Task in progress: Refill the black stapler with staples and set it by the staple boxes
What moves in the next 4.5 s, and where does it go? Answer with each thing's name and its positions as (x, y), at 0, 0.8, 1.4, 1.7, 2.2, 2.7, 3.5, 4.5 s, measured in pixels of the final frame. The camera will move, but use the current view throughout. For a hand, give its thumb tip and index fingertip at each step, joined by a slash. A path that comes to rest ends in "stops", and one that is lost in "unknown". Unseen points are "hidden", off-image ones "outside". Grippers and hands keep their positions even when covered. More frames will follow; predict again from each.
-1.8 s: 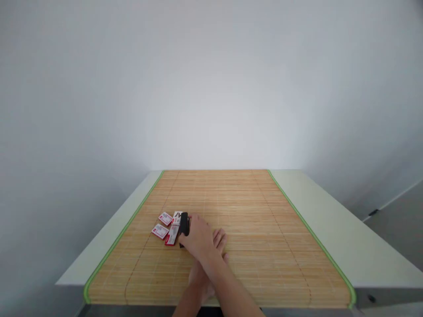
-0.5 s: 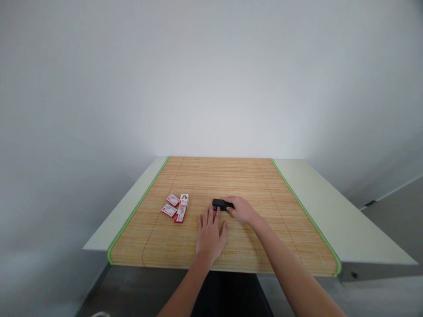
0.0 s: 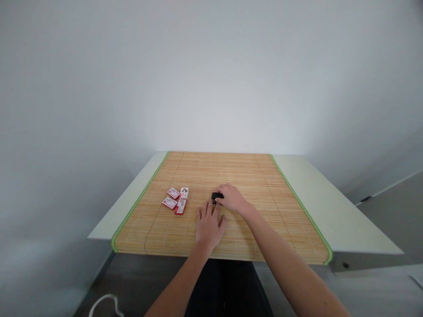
black stapler: (218, 197) (237, 201) stops
red and white staple box: (180, 206) (180, 206) (180, 206) (180, 206) (181, 207) (227, 220) (229, 218) (234, 219)
left hand: (223, 217)/(221, 203) (224, 219)/(223, 202) (206, 217)/(207, 207) (183, 212)/(173, 209) (182, 212)/(176, 209) (223, 227)/(223, 218) (223, 227)/(221, 212) (218, 226)/(218, 217)
right hand: (218, 200)/(217, 195) (257, 204)/(257, 198) (253, 213)/(261, 198) (254, 213)/(258, 201) (254, 213)/(257, 202) (250, 220)/(246, 221) (239, 225)/(238, 208) (244, 226)/(241, 215)

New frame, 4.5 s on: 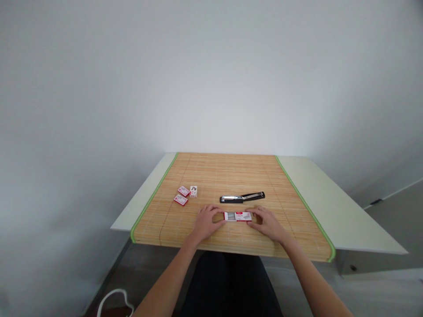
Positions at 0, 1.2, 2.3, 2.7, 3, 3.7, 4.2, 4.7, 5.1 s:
black stapler: (243, 198) (243, 198) (243, 198) (243, 198) (243, 198) (247, 204) stops
silver strip of staples: hidden (238, 213) (238, 213) (238, 213) (238, 212) (230, 205) stops
left hand: (225, 222)/(225, 213) (226, 222)/(225, 213) (231, 222)/(230, 213) (230, 215)/(226, 206) (227, 205)/(223, 192) (230, 210)/(229, 202) stops
right hand: (250, 222)/(247, 212) (242, 213)/(242, 216) (246, 221)/(242, 216) (240, 215)/(237, 205) (237, 215)/(235, 213) (233, 205)/(231, 203) (234, 206)/(233, 202) (234, 208)/(233, 206) (269, 199)/(267, 193)

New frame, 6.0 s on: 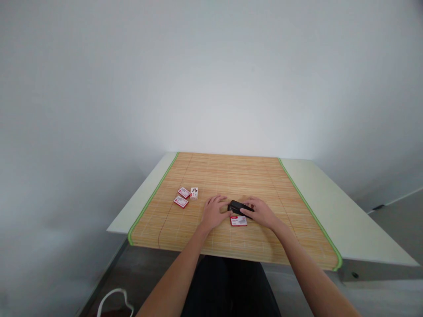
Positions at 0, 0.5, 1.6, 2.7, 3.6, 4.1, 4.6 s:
black stapler: (241, 209) (251, 209) (243, 213) stops
red and white staple box: (181, 202) (181, 202) (181, 202) (180, 200) (237, 220) stops
left hand: (232, 212)/(232, 204) (238, 225)/(240, 213) (239, 230)/(236, 212) (200, 209)/(193, 198) (233, 229)/(236, 211) (226, 217)/(223, 200) (188, 197)/(179, 189)
right hand: (243, 209)/(240, 206) (254, 210)/(252, 207) (245, 215)/(247, 221) (258, 214)/(253, 216) (250, 215)/(245, 214) (250, 215)/(247, 212) (252, 215)/(248, 212)

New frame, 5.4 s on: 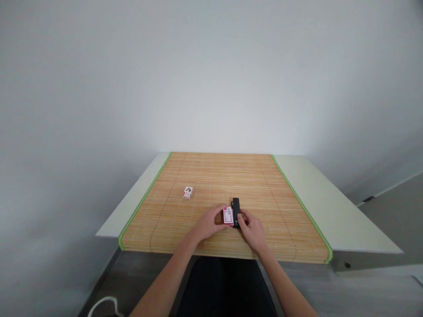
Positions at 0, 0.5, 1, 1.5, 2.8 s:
white staple box with a dark picture: (188, 192) (188, 192) (188, 192) (203, 196) (226, 208)
left hand: (231, 228)/(230, 206) (231, 230)/(229, 207) (204, 207)/(201, 197) (205, 195)/(203, 188) (225, 212)/(226, 203)
right hand: (241, 215)/(239, 212) (240, 217)/(237, 213) (243, 215)/(241, 210) (245, 214)/(242, 209) (233, 230)/(238, 214)

